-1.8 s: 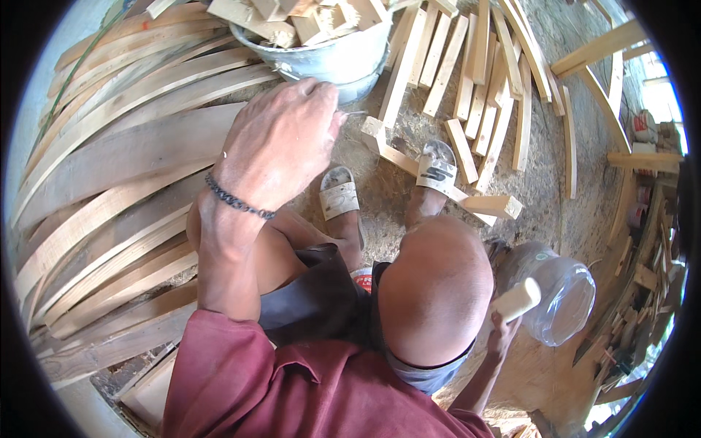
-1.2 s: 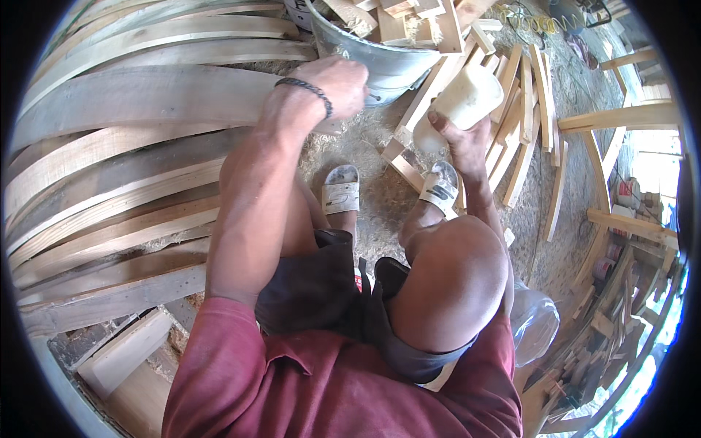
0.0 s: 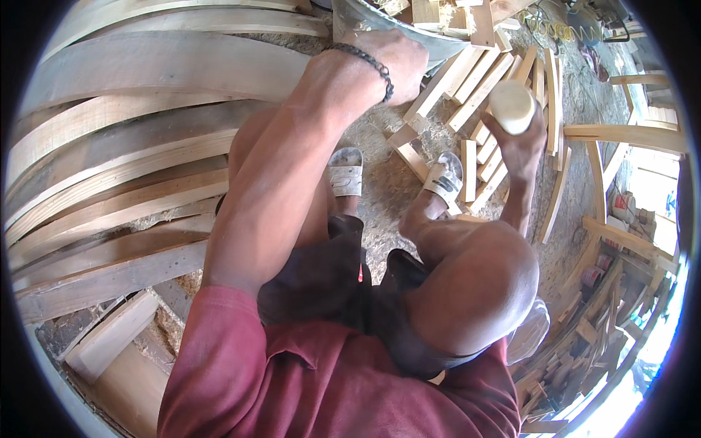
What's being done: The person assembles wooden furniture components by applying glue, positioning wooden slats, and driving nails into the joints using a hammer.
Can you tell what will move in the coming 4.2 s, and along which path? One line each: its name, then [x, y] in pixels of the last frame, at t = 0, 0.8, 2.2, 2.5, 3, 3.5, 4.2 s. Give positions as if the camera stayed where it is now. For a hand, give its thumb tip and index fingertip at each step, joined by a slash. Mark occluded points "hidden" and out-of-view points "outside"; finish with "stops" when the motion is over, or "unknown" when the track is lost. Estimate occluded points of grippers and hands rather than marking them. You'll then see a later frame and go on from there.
white glue bottle: [510, 106] [484, 109] [471, 97] [468, 96] [561, 177] [556, 254] [556, 255]
left hand: [418, 75]/[398, 72] [425, 84]/[410, 81] [399, 81]/[399, 80] [397, 81]/[398, 82] [393, 81]/[385, 86] [396, 122]/[391, 118] [404, 131]/[394, 129]
right hand: [527, 118]/[535, 100] [476, 96]/[498, 84] [449, 92]/[463, 79] [450, 98]/[464, 84] [555, 166]/[561, 150] [547, 243]/[555, 241] [547, 246]/[555, 245]

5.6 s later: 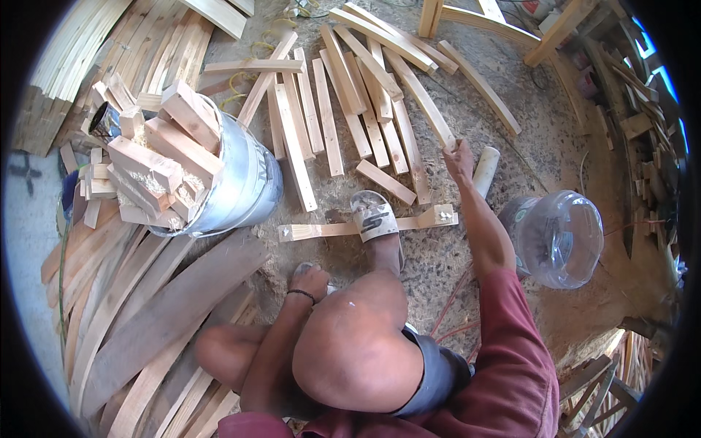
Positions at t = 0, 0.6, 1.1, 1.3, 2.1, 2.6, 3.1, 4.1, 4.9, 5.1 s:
curved pine slat: [422, 99] [475, 120] [505, 126] [490, 131] [493, 174] [499, 215] [501, 221] [493, 166] [457, 133] [458, 132]
left hand: [323, 284]/[322, 282] [326, 277]/[326, 273] [322, 271]/[318, 264] [317, 272]/[312, 265] [314, 283]/[309, 277] [348, 299]/[343, 292] [322, 311]/[317, 306] [318, 293]/[313, 290] [313, 286]/[313, 285] [314, 284]/[314, 283]
right hand: [445, 147]/[455, 142] [482, 122]/[497, 112] [510, 70]/[530, 61] [521, 83]/[519, 61] [486, 187]/[495, 162] [482, 246]/[485, 237] [484, 243]/[489, 242] [496, 188]/[487, 175] [407, 171]/[419, 164] [406, 171]/[421, 169]

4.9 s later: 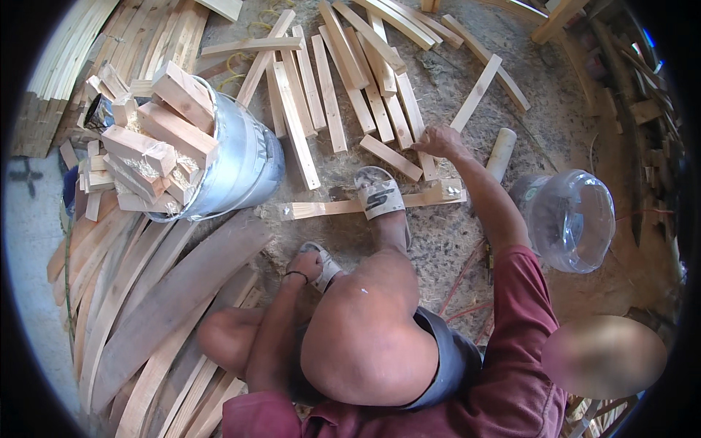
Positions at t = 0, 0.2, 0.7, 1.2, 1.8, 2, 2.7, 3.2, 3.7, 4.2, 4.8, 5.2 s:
curved pine slat: [414, 124] [417, 123] [442, 103] [519, 115] [585, 158] [575, 171] [573, 182] [566, 196] [565, 194] [518, 177] [486, 111] [486, 115]
left hand: [318, 264]/[318, 263] [319, 263]/[319, 262] [324, 260]/[318, 257] [346, 257]/[339, 251] [318, 247]/[314, 232] [326, 246]/[319, 232] [328, 245]/[318, 236] [332, 237]/[320, 231] [334, 252]/[322, 246] [347, 318]/[341, 315] [359, 326]/[359, 328] [381, 259]/[387, 262]
right hand: [416, 146]/[429, 139] [415, 146]/[431, 144] [461, 113]/[453, 118] [510, 121]/[503, 104] [588, 138]/[563, 129] [579, 145]/[556, 137] [586, 146]/[562, 135] [582, 144]/[561, 143] [583, 145]/[560, 142] [518, 148]/[513, 145] [486, 100]/[487, 107] [450, 70]/[465, 57]

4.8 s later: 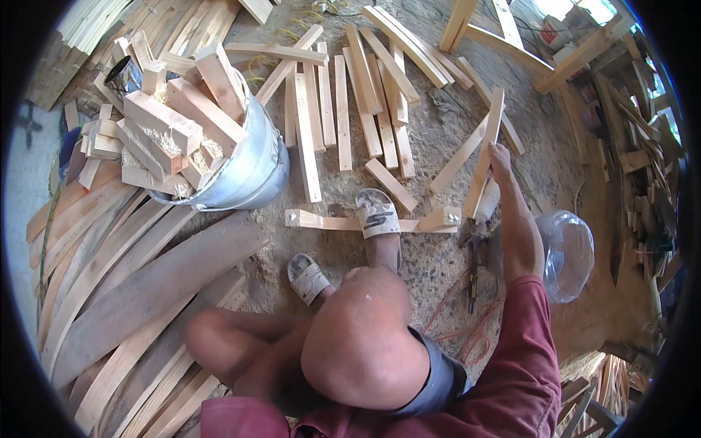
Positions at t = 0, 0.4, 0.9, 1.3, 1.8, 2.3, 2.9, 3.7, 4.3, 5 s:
curved pine slat: [390, 66] [390, 66] [393, 69] [417, 86] [420, 98] [412, 91] [399, 91] [401, 94] [364, 68] [323, 19]
left hand: [343, 340]/[341, 343] [369, 279]/[375, 283] [372, 273]/[377, 275] [360, 300]/[364, 298] [350, 339]/[355, 333] [349, 342]/[356, 335] [379, 276]/[382, 268] [330, 316]/[351, 303] [349, 96]/[382, 118] [309, 37]/[337, 61]
right hand: [487, 142]/[487, 148] [459, 111]/[475, 100] [415, 104]/[420, 106] [448, 127]/[456, 108] [446, 133]/[448, 125] [435, 109]/[420, 115] [413, 132]/[413, 129] [413, 108]/[409, 116] [379, 187]/[406, 158] [389, 242]/[378, 217]

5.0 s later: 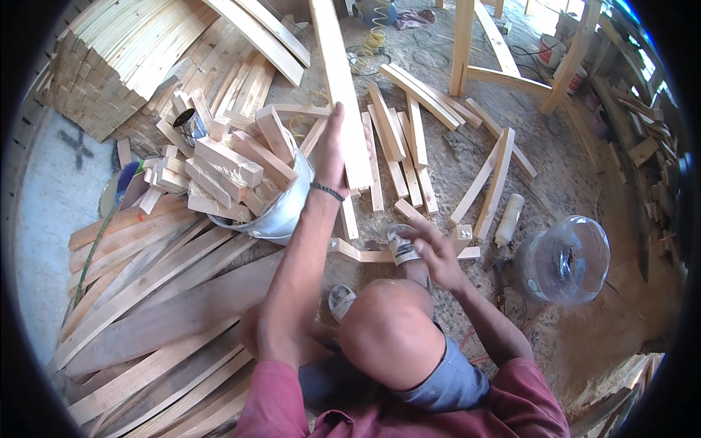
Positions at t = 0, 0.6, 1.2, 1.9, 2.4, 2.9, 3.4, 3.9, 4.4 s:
curved pine slat: [342, 90] [492, 154] [436, 210] [423, 222] [417, 213] [446, 185] [429, 214] [432, 220] [430, 221]
left hand: [334, 104]/[356, 118] [388, 219]/[402, 171] [321, 230]/[332, 224] [320, 231]/[331, 231] [299, 264]/[303, 262] [304, 248]/[296, 241] [320, 232]/[326, 234] [327, 238]/[329, 238] [327, 235]/[329, 239]
right hand: [409, 254]/[400, 237] [450, 216]/[443, 164] [419, 241]/[406, 205] [397, 248]/[388, 219] [384, 241]/[370, 213] [404, 222]/[392, 196] [398, 241]/[389, 216] [398, 244]/[391, 219] [400, 246]/[392, 221]

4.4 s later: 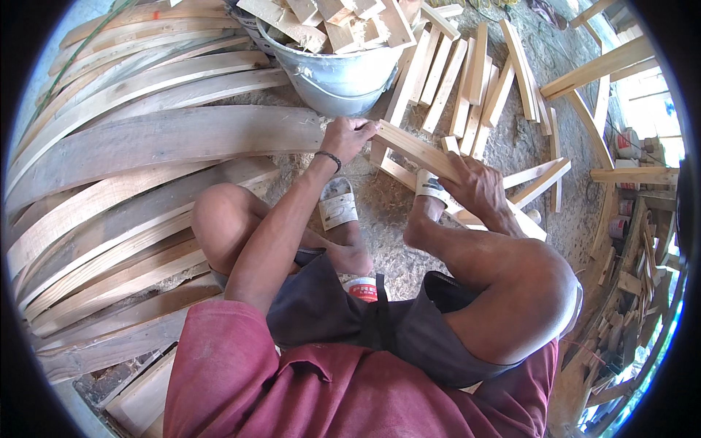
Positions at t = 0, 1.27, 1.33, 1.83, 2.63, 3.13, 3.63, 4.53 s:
curved pine slat: [463, 176] [460, 177] [461, 178] [434, 170] [506, 218] stops
clear plastic jug of nails: [574, 307] [574, 307] [574, 307] [574, 307] [550, 319] [544, 327] [539, 327] [538, 330]
left hand: [378, 123]/[371, 128] [375, 125]/[366, 133] [377, 125]/[367, 131] [355, 115]/[354, 117] outside outside outside [488, 308]/[503, 302]
right hand: [447, 185]/[456, 156] [442, 183]/[451, 155] [441, 183]/[450, 155] [546, 235]/[557, 223] [508, 311]/[511, 316] [500, 316]/[502, 323] [491, 314]/[496, 319] [497, 319]/[497, 314]

